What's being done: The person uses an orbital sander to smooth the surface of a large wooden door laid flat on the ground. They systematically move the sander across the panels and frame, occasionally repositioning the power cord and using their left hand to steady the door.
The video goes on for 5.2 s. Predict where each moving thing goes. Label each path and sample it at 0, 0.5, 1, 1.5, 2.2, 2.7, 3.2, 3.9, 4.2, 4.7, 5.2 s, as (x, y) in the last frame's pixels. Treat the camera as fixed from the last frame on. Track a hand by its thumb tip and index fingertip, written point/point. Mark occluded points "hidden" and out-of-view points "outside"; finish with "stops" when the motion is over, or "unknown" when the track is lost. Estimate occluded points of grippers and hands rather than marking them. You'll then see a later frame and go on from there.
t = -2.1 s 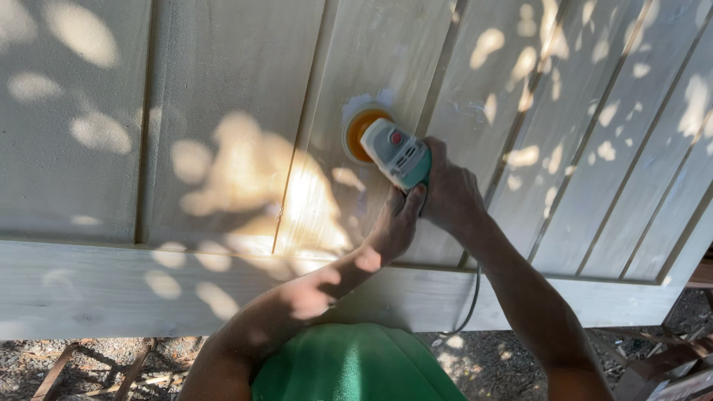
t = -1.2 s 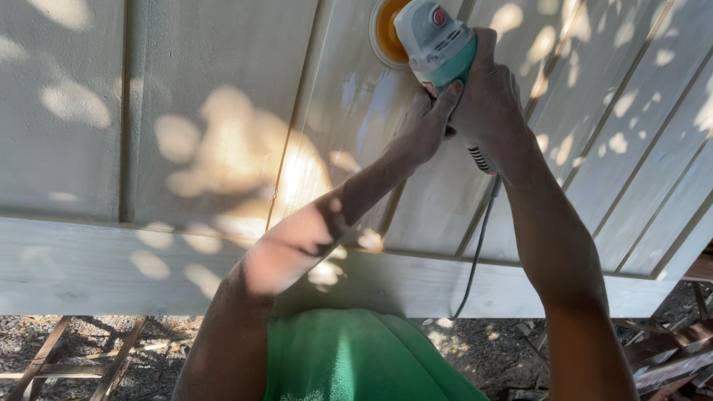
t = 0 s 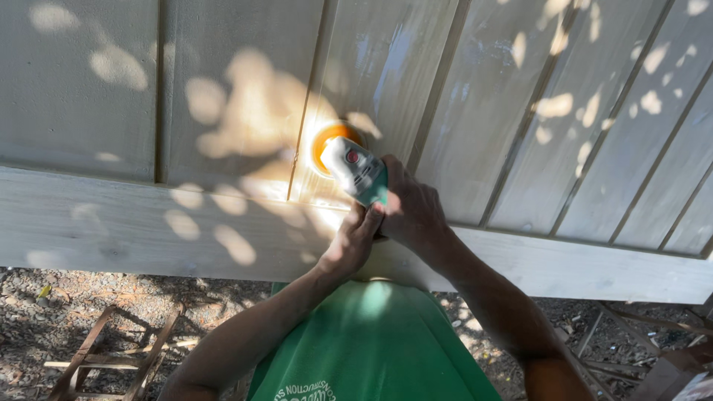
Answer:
teal and gray corded sander with orange disc: (364, 178) (382, 211) (404, 141) outside (354, 114) (289, 199) (202, 185) (236, 183) (159, 169) (250, 23) (250, 89)
left hand: (376, 203)/(386, 191) (393, 236)/(395, 217) (370, 234)/(380, 195) (387, 92)/(378, 28) (369, 195)/(374, 170) (307, 226)/(317, 219) (222, 200)/(251, 196) (258, 209)/(274, 213) (183, 197)/(208, 189) (285, 113)/(289, 106) (217, 196)/(221, 166)
right hand: (367, 200)/(382, 161) (381, 233)/(405, 192) (403, 171)/(429, 126) (459, 14)/outside (353, 146)/(372, 90) (294, 235)/(284, 197) (238, 206)/(227, 175) (266, 213)/(255, 164) (192, 200)/(187, 141) (204, 52)/outside (252, 117)/(290, 76)

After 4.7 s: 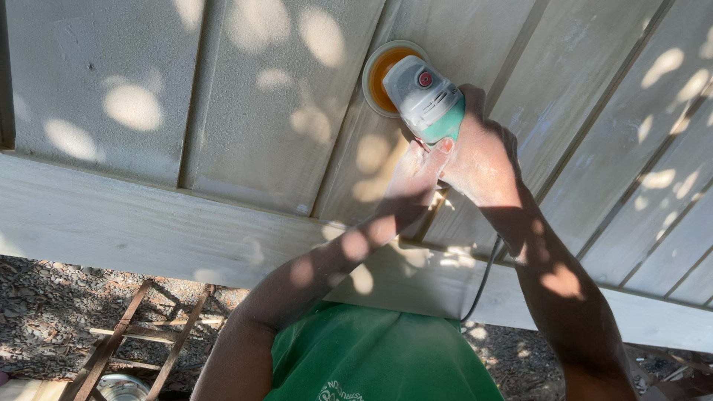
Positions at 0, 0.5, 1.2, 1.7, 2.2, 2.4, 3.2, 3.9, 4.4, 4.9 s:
teal and gray corded sander with orange disc: (432, 108) (409, 156) outside outside outside outside (450, 94) outside (417, 206) (424, 234)
left hand: (431, 177)/(426, 166) (380, 250)/(390, 227) (401, 257)/(403, 242) (405, 256)/(404, 245) (352, 117)/(356, 100) outside outside outside (334, 210)/(331, 188) (304, 233)/(294, 209)
right hand: (415, 143)/(456, 103) (409, 181)/(448, 150) outside outside outside outside (454, 132)/(485, 76) outside (431, 244)/(446, 215) (432, 250)/(446, 218)

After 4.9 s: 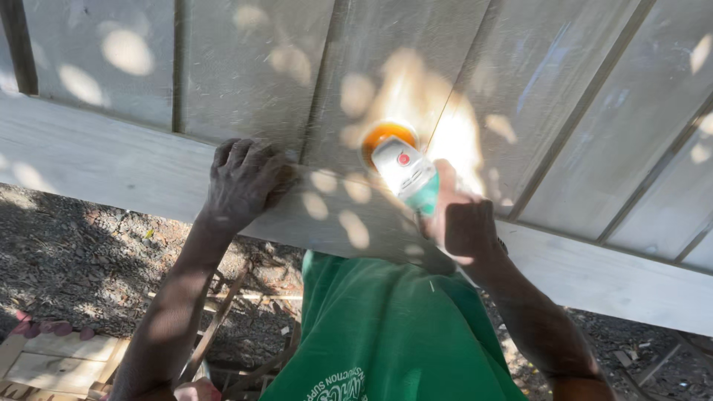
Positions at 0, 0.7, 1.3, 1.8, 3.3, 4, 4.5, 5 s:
teal and gray corded sander with orange disc: (414, 182) (309, 166) (193, 127) (289, 164) outside outside (288, 108) outside
left hand: (294, 182)/(282, 156) (204, 151)/(186, 137) (125, 112)/(111, 111) (147, 127)/(136, 117) (164, 120)/(143, 70) (149, 109)/(130, 65) (189, 126)/(166, 67) (223, 128)/(193, 44)
right hand: (421, 198)/(440, 165) (323, 200)/(333, 143) (227, 170)/(219, 106) (290, 188)/(301, 134) outside outside (300, 143)/(308, 79) outside

